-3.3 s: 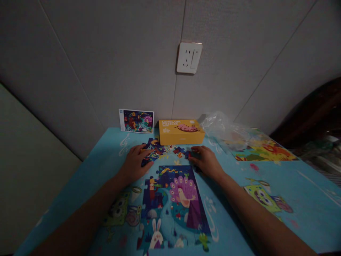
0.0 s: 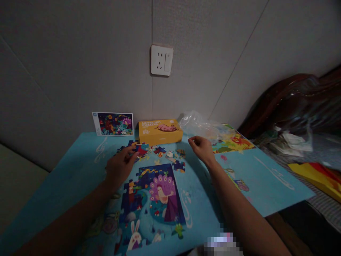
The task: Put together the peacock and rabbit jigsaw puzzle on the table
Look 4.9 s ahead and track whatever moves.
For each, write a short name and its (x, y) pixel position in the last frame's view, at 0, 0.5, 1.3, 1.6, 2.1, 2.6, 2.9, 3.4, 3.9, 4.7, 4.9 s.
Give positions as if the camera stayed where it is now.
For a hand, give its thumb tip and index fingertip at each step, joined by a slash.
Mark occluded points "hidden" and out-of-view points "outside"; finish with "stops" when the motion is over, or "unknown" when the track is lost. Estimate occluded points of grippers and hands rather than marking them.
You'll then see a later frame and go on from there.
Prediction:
dark blue puzzle piece: (179, 166) (179, 165) (184, 150) (183, 153) (187, 142) (174, 149) (178, 149) (174, 150) hidden hidden hidden
left hand: (137, 152)/(135, 148) (141, 155)/(141, 151) (142, 157)/(142, 154) (142, 157)/(143, 155) (142, 157)/(144, 154) (139, 155)/(142, 150) (139, 157)/(137, 148) (137, 155)/(138, 151) (144, 162)/(149, 156) (137, 158)/(132, 145) (135, 158)/(133, 147)
right hand: (189, 139)/(188, 142) (181, 174)/(180, 164) (187, 153)/(184, 145) (181, 159)/(184, 152) (181, 146)/(184, 143) (169, 151)/(173, 154) (176, 151)/(179, 148) (172, 152)/(173, 147) (162, 158)/(160, 147) (170, 148)/(170, 146) (174, 146)/(172, 141)

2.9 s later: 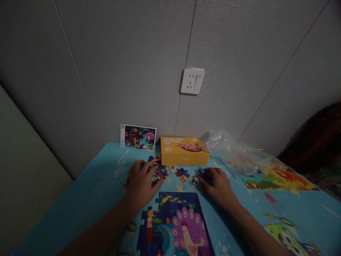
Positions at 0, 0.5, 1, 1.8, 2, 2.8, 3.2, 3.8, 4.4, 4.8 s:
left hand: (160, 178)/(158, 167) (157, 175)/(159, 171) (168, 187)/(175, 181) (157, 180)/(154, 163) (156, 179)/(154, 165) (154, 177)/(149, 168) (151, 174)/(148, 172) (159, 182)/(163, 170) (160, 182)/(161, 178) (163, 183)/(166, 168)
right hand: (201, 176)/(204, 173) (198, 178)/(198, 172) (189, 185)/(186, 170) (198, 174)/(196, 170) (202, 171)/(198, 165) (199, 179)/(194, 171) (198, 179)/(194, 174) (187, 189)/(183, 186) (186, 188)/(182, 188) (181, 194)/(177, 184)

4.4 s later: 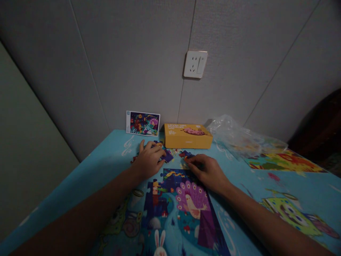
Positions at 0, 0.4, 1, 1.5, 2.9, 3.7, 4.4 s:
dark purple edge puzzle piece: (168, 155) (170, 154) (184, 159) (176, 162) (176, 163) (176, 163) hidden
left hand: (164, 160)/(165, 157) (167, 159)/(170, 145) (162, 152)/(165, 142) (162, 160)/(159, 150) (161, 157)/(159, 154) (164, 155)/(168, 149) (153, 145)/(151, 146)
right hand: (189, 163)/(185, 165) (184, 167)/(181, 159) (192, 158)/(191, 157) (179, 175)/(176, 165) (189, 160)/(187, 159) (183, 160)/(178, 149) (171, 177)/(166, 160)

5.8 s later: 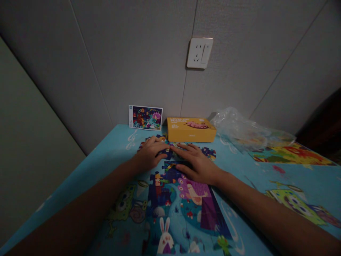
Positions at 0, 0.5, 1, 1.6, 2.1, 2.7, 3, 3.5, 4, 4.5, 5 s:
indigo edge puzzle piece: (168, 154) (169, 155) (169, 158) (169, 154) (170, 152) (168, 158) (164, 162) (164, 158) (163, 158) (162, 166) (160, 168)
left hand: (166, 155)/(171, 149) (166, 149)/(169, 147) (166, 155)/(169, 156) (164, 151)/(160, 150) (165, 154)/(168, 149) (165, 158)/(170, 154) (161, 159)/(164, 158) (162, 151)/(169, 144) (164, 154)/(168, 151) (163, 157)/(165, 157) (161, 162)/(157, 162)
right hand: (177, 167)/(170, 148) (178, 166)/(171, 156) (179, 167)/(171, 158) (182, 168)/(171, 155) (182, 169)/(169, 154) (183, 175)/(167, 159) (184, 172)/(169, 161) (184, 172)/(170, 158) (185, 172)/(170, 157) (181, 183)/(167, 163) (177, 192)/(165, 170)

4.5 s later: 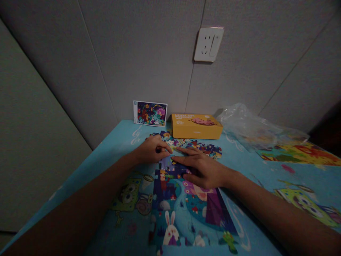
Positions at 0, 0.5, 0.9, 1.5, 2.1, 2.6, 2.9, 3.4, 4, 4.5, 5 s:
left hand: (168, 153)/(170, 153) (166, 158)/(162, 157) (164, 158)/(160, 155) (165, 159)/(161, 156) (166, 159)/(160, 157) (166, 160)/(160, 157) (167, 159)/(160, 157) (169, 162)/(164, 157) (169, 162)/(164, 158) (169, 160)/(163, 157) (168, 159)/(163, 157)
right hand: (186, 178)/(172, 159) (182, 187)/(170, 165) (182, 191)/(169, 167) (182, 192)/(169, 167) (180, 197)/(167, 170) (180, 191)/(171, 171) (181, 180)/(175, 166) (190, 169)/(190, 167) (216, 179)/(190, 171) (216, 179)/(186, 166) (219, 178)/(188, 164)

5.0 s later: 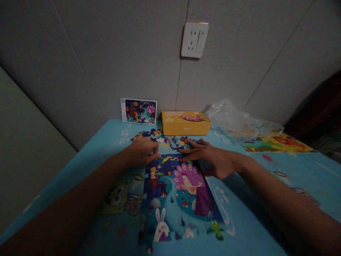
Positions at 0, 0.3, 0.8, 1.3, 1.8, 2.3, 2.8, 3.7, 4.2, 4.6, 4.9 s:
partly assembled peacock and rabbit puzzle: (180, 196) (175, 195) (161, 193) stops
navy puzzle piece with yellow marks: hidden hidden hidden (196, 142) (196, 132) (196, 132) (196, 138) hidden hidden hidden hidden
orange and blue puzzle piece: hidden hidden hidden hidden (182, 143) (182, 143) (182, 143) (182, 143) (182, 143) (182, 142) (193, 135)
left hand: (159, 157)/(153, 156) (159, 157)/(153, 156) (159, 156)/(154, 155) (152, 143)/(148, 135) (149, 139)/(151, 135) (150, 139)/(152, 137) (151, 140)/(153, 138) (151, 141)/(153, 139) (152, 141)/(152, 137) (155, 145)/(154, 139) (154, 145)/(154, 139)
right hand: (207, 172)/(177, 160) (204, 172)/(176, 157) (192, 168)/(177, 155) (192, 146)/(192, 142) (200, 134)/(198, 128) (202, 134)/(197, 128) (198, 138)/(197, 132) (203, 136)/(207, 141) (186, 150)/(180, 140) (185, 144)/(182, 143) (201, 130)/(200, 132)

